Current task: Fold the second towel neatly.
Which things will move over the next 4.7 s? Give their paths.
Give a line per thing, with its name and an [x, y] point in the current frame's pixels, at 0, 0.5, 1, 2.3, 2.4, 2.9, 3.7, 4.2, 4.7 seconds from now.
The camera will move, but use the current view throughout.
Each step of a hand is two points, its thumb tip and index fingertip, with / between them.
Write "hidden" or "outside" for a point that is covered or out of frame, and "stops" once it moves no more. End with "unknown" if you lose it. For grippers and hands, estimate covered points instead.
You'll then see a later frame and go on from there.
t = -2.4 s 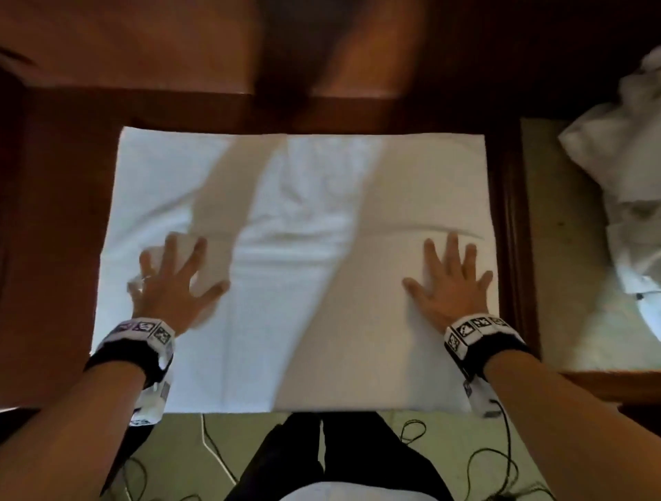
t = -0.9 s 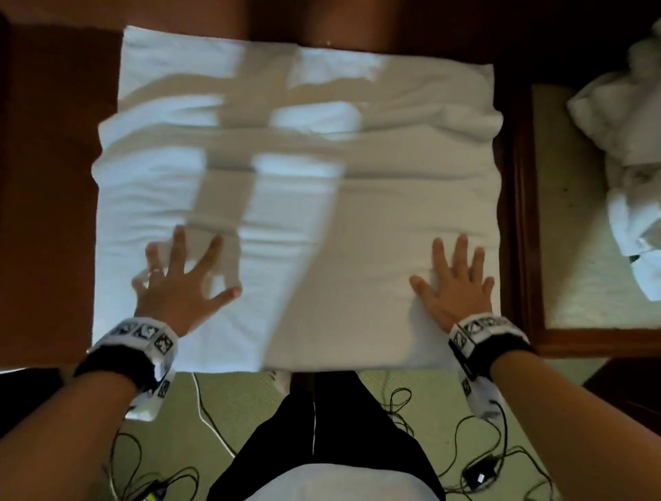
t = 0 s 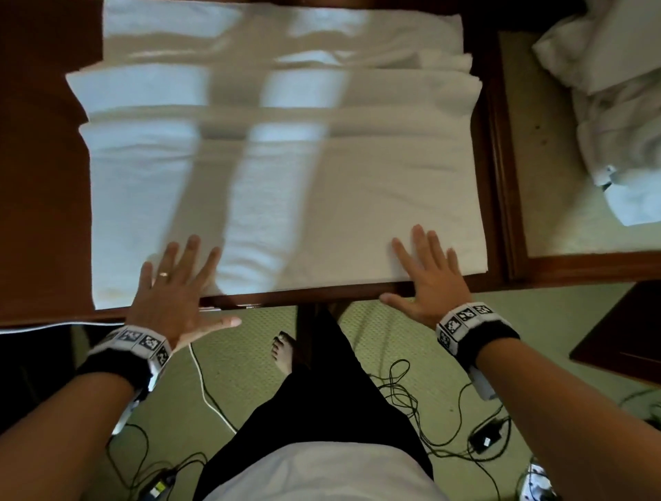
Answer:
white hotel towel with gold lettering: [284, 160] [287, 177] [286, 181] [294, 156] [295, 166] [294, 166] [295, 168] [295, 189] [298, 184]
left hand: [238, 317]/[211, 247] [180, 328]/[195, 296] [122, 288]/[129, 295] [213, 235]/[194, 199] [215, 246]/[194, 208] [271, 254]/[254, 215] [214, 232]/[198, 187] [211, 174]/[199, 170] [221, 95]/[214, 55]
right hand: [384, 295]/[399, 237] [446, 295]/[436, 282] [461, 265]/[448, 259] [404, 225]/[421, 193] [405, 233]/[423, 202] [341, 231]/[342, 193] [373, 230]/[381, 187] [398, 178]/[401, 175] [399, 96]/[396, 60]

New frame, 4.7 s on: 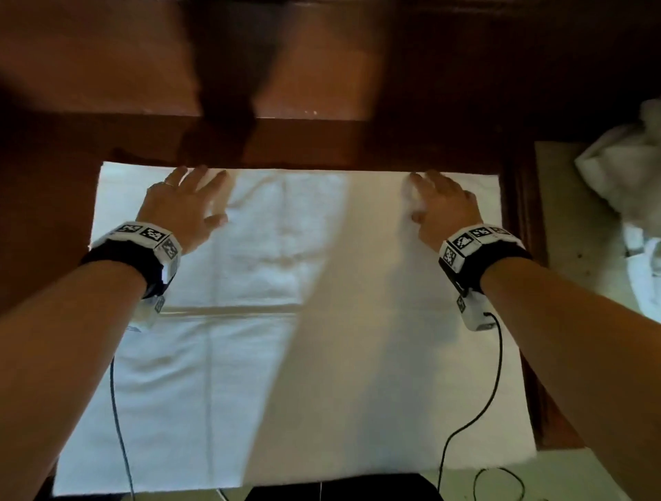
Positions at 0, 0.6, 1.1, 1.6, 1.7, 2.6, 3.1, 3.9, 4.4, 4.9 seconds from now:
white hotel towel with gold lettering: [302, 315] [299, 324] [295, 366] [296, 360] [297, 361] [297, 372] [283, 365] [287, 357] [397, 303] [391, 329]
left hand: [222, 218]/[218, 174] [184, 216]/[148, 217] [172, 439]/[173, 429] [173, 428]/[186, 388] [183, 449]/[193, 399] [222, 427]/[211, 371] [259, 397]/[240, 342] [286, 373]/[260, 326] [286, 379]/[278, 341] [257, 351]/[261, 316]
right hand: [419, 217]/[417, 177] [449, 214]/[453, 202] [461, 421]/[454, 405] [479, 420]/[460, 380] [479, 436]/[455, 388] [350, 415]/[350, 369] [322, 392]/[320, 348] [489, 350]/[507, 340] [636, 188]/outside [400, 362]/[403, 343]

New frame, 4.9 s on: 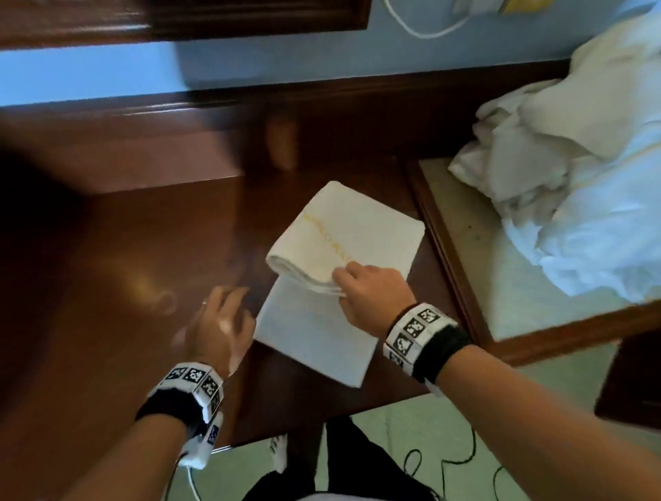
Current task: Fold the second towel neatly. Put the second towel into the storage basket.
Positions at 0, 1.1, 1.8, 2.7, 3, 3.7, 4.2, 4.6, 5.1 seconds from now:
white hotel towel with gold lettering: [336, 271] [358, 274] [355, 276] [353, 281] [359, 305] [616, 245] outside outside outside
left hand: [247, 310]/[247, 290] [319, 355]/[306, 340] [344, 255]/[336, 225] [328, 310]/[297, 302] [335, 321]/[314, 311] outside/[660, 247] outside outside outside
right hand: [348, 294]/[345, 277] [385, 359]/[393, 355] [388, 265]/[397, 246] [375, 313]/[406, 313] [389, 333]/[410, 330] outside outside outside outside

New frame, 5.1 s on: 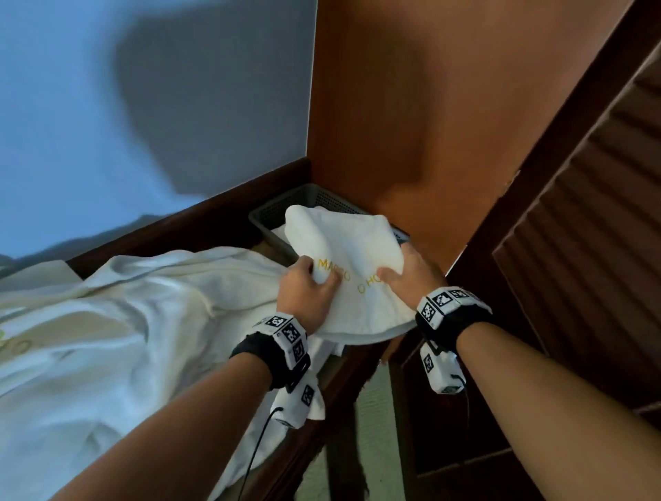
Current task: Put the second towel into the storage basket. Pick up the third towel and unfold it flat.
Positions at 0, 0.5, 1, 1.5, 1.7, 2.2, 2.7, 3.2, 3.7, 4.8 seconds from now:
white hotel towel with gold lettering: [351, 272] [354, 215] [325, 226] [325, 230] [330, 229] [257, 259] stops
white hotel towel with gold lettering: [93, 336] [93, 336] [93, 336] [93, 336] [93, 336] [93, 336] [93, 336] [48, 389] outside outside
left hand: [338, 266]/[323, 273] [350, 227]/[341, 226] [330, 245]/[319, 249] [336, 263]/[310, 247] [334, 256]/[317, 252] [262, 265]/[249, 262] outside outside unknown
right hand: [379, 269]/[397, 263] [370, 215]/[380, 209] [343, 227]/[346, 221] [347, 256]/[343, 239] [359, 257]/[358, 242] [297, 258]/[303, 265] [105, 334]/[109, 315] [99, 326]/[110, 315] outside unknown

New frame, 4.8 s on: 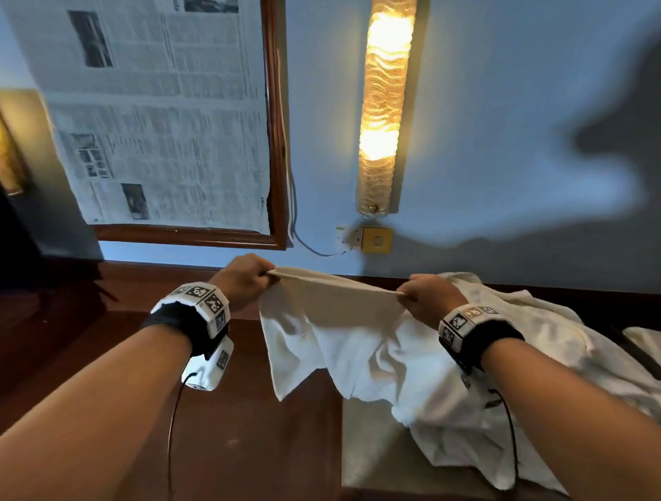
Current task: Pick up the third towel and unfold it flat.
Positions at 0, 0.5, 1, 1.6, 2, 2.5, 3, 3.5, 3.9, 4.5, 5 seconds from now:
white hotel towel with gold lettering: [346, 331] [352, 327] [340, 309] [347, 304] [331, 303] [340, 318] [380, 313] [382, 317] [373, 316] [275, 408] outside
left hand: [270, 276]/[267, 291] [331, 260]/[331, 264] [348, 252]/[339, 262] [313, 214]/[317, 222] [309, 221]/[322, 221] [313, 220]/[309, 255] [382, 229]/[396, 241] [382, 222]/[380, 247] [366, 227]/[373, 258] [114, 264]/[127, 309] [5, 348]/outside
right hand: [400, 295]/[399, 304] [335, 242]/[334, 244] [368, 244]/[379, 247] [431, 284]/[426, 285] [316, 194]/[326, 203] [401, 312]/[400, 313] [406, 226]/[408, 237] [457, 310]/[467, 324] [424, 262]/[405, 256] [284, 381]/[299, 392] [76, 370]/[90, 378]

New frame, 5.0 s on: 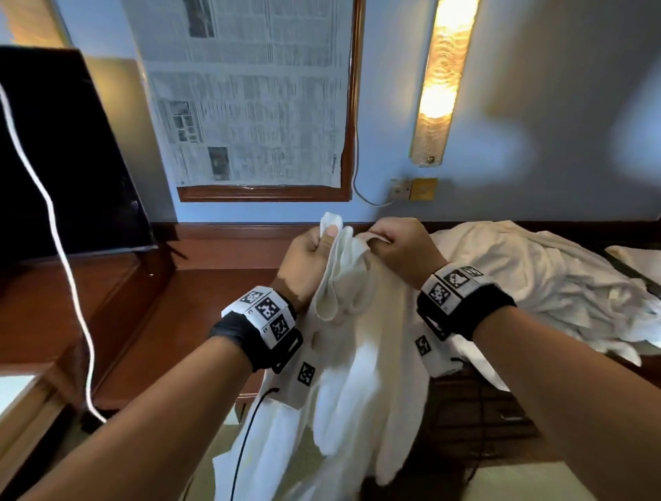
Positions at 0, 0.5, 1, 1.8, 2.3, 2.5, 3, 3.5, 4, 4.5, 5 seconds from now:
white hotel towel with gold lettering: [346, 362] [294, 334] [316, 345] [333, 344] [302, 289] [294, 274] [288, 299] [299, 341] [313, 334] [294, 329] [318, 326]
left hand: [334, 226]/[338, 253] [268, 192]/[271, 225] [304, 223]/[314, 228] [325, 223]/[321, 252] [271, 97]/[282, 113] [264, 59]/[288, 90] [278, 128]/[286, 133] [310, 197]/[310, 214] [309, 196]/[312, 209] [238, 180]/[246, 192] [288, 211]/[296, 221]
right hand: [368, 240]/[366, 248] [358, 306]/[365, 314] [335, 236]/[341, 248] [416, 186]/[400, 184] [302, 98]/[292, 99] [283, 68]/[268, 61] [265, 101]/[253, 118] [306, 179]/[308, 183] [321, 253]/[325, 274] [382, 350]/[393, 349] [395, 336]/[389, 331]

